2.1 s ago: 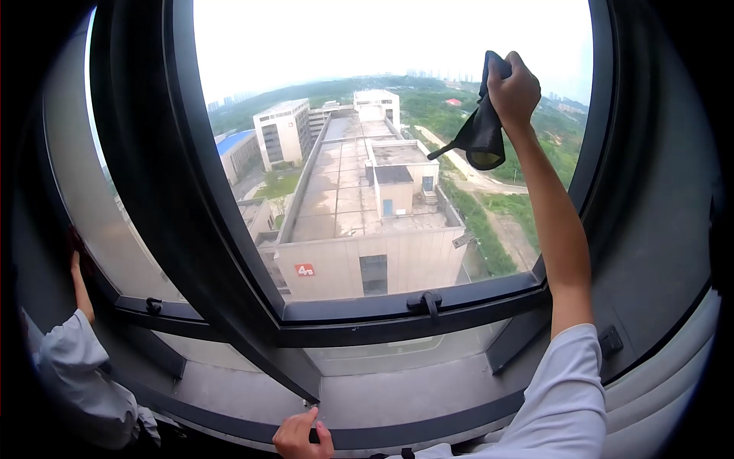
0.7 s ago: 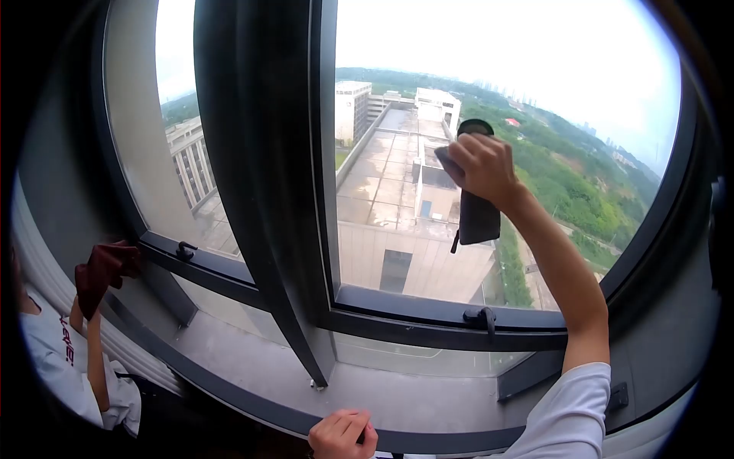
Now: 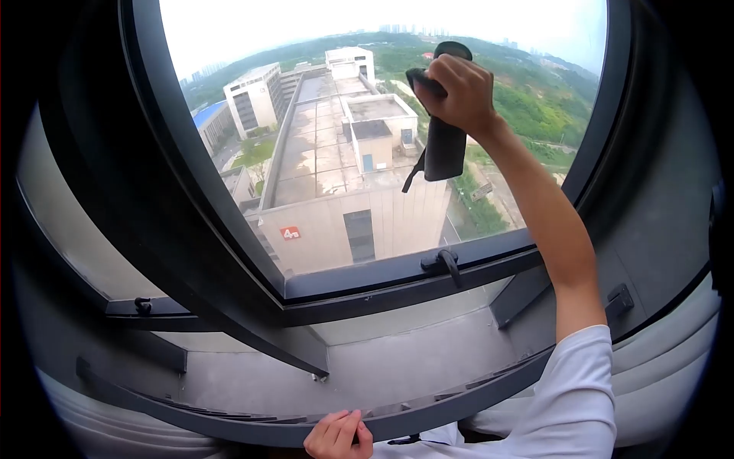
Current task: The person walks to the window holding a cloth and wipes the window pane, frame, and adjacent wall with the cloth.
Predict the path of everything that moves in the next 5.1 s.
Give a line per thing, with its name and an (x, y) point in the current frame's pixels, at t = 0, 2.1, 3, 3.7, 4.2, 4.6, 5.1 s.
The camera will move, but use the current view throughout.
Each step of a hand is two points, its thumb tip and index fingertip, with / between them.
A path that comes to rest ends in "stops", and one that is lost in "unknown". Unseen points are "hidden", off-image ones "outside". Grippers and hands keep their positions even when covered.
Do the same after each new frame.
gray and yellow cleaning cloth: (445, 126) (483, 214) (441, 201) (404, 173) (362, 201) (374, 222) (439, 235)
left hand: (361, 423)/(360, 414) (356, 412)/(356, 405) (352, 416)/(351, 407) (350, 422)/(348, 412) (349, 423)/(346, 412) (348, 422)/(347, 415) (345, 418)/(342, 407)
right hand: (415, 75)/(436, 78) (473, 193)/(488, 193) (420, 173)/(439, 172) (388, 141)/(410, 145) (334, 169)/(349, 174) (345, 200)/(347, 203) (411, 208)/(417, 206)

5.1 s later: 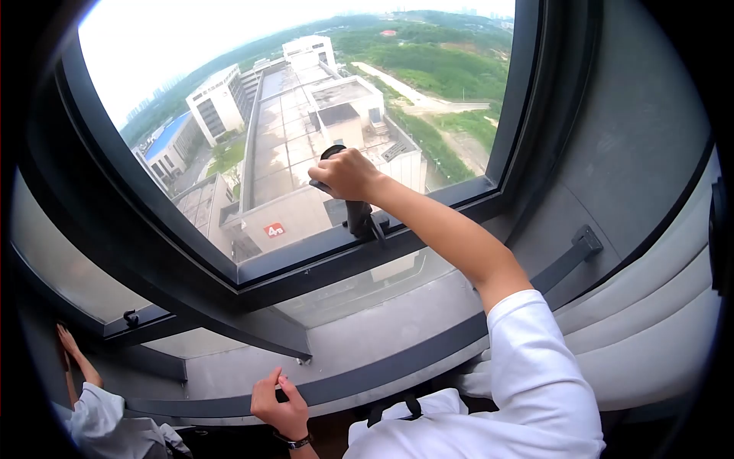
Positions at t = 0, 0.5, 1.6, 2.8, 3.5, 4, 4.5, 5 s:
gray and yellow cleaning cloth: (352, 200) (496, 267) outside hidden (648, 414) (661, 400) (652, 371) (645, 334)
left hand: (281, 381)/(279, 371) (284, 384)/(282, 376) (487, 434)/(485, 434) (635, 375)/(631, 376) (644, 351)/(640, 353) (652, 339)/(649, 341) (658, 331)/(656, 331) (652, 380)/(651, 379)
right hand: (321, 180)/(325, 177) (487, 232)/(511, 238) outside (590, 449)/(588, 450) (649, 411)/(648, 416) (660, 395)/(661, 398) (653, 371)/(651, 373) (643, 339)/(641, 334)

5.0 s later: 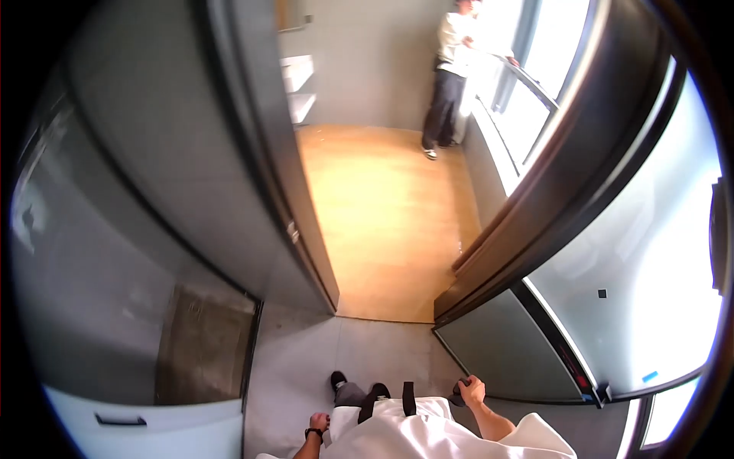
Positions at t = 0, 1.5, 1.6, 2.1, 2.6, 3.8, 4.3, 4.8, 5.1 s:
gray and yellow cleaning cloth: (459, 392) (463, 223) (461, 225) (402, 213) (389, 222) (519, 109) (606, 107) (626, 93) (617, 91)
left hand: (327, 410)/(328, 412) (396, 194)/(394, 196) (404, 186)/(402, 188) (441, 179)/(440, 181) (445, 202)/(442, 206) (518, 101)/(523, 102) (548, 88)/(550, 88) stops
right hand: (458, 382)/(466, 382) (463, 221)/(466, 225) (461, 223)/(463, 228) (407, 213)/(401, 217) (395, 226)/(389, 228) (513, 113)/(521, 114) (608, 101)/(613, 109) (621, 90)/(625, 90) (615, 91)/(618, 85)

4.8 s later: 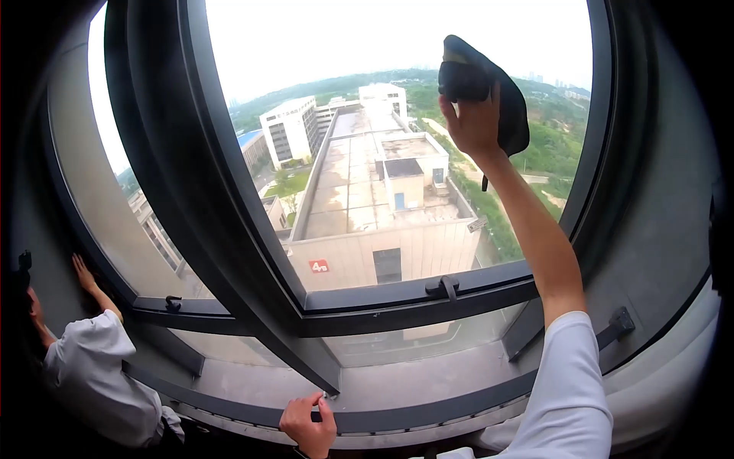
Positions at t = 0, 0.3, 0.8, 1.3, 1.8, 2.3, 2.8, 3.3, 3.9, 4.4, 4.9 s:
gray and yellow cleaning cloth: (485, 94) (414, 110) (429, 182) (370, 228) (364, 235) (361, 239) (362, 236) (315, 209) (309, 234) (352, 96) (378, 165)
right hand: (447, 97)/(451, 86) (397, 116)/(392, 89) (411, 196)/(405, 168) (375, 242)/(349, 223) (367, 251)/(354, 230) (353, 243)/(346, 228) (351, 240)/(340, 219) (312, 218)/(299, 193) (297, 241)/(283, 217) (313, 80)/(311, 46) (363, 177)/(371, 155)

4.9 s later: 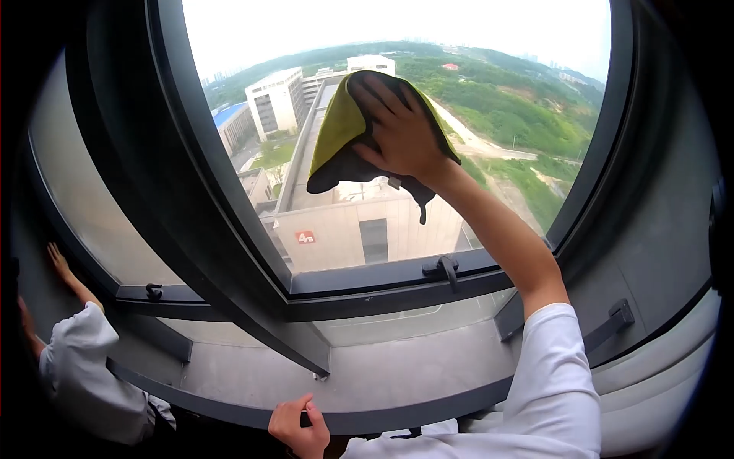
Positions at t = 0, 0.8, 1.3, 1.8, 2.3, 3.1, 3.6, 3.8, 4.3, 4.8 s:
gray and yellow cleaning cloth: (376, 132) (569, 131) (555, 138) (400, 43) (369, 171) (347, 119) (534, 121) (498, 71) (493, 85) (482, 81)
left hand: (310, 405)/(309, 400) (303, 402)/(308, 407) (294, 402)/(297, 404) (298, 404)/(301, 404) (306, 406)/(308, 406) stops
right hand: (358, 145)/(368, 121) (565, 128)/(566, 115) (539, 129)/(558, 108) (373, 50)/(380, 18) (348, 190)/(353, 158) (328, 136)/(329, 103) (512, 118)/(512, 92) (479, 69)/(479, 43) (480, 79)/(482, 55) (459, 71)/(465, 39)

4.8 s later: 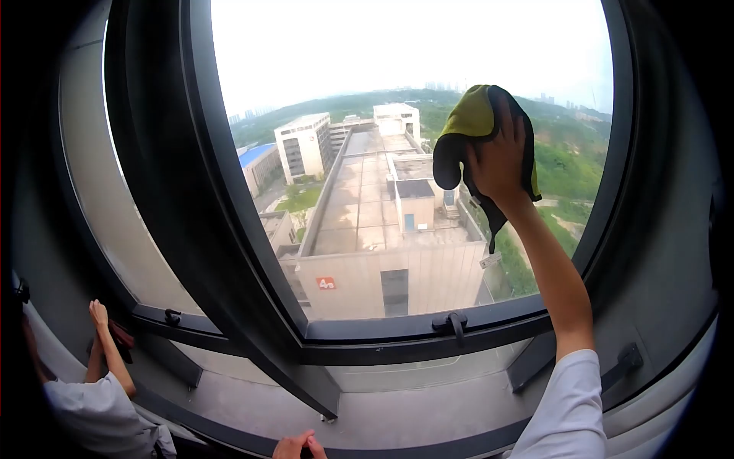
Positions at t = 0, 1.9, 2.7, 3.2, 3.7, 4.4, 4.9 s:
gray and yellow cleaning cloth: (486, 147) hidden (484, 141) (497, 143) (502, 151) (507, 173) (504, 171)

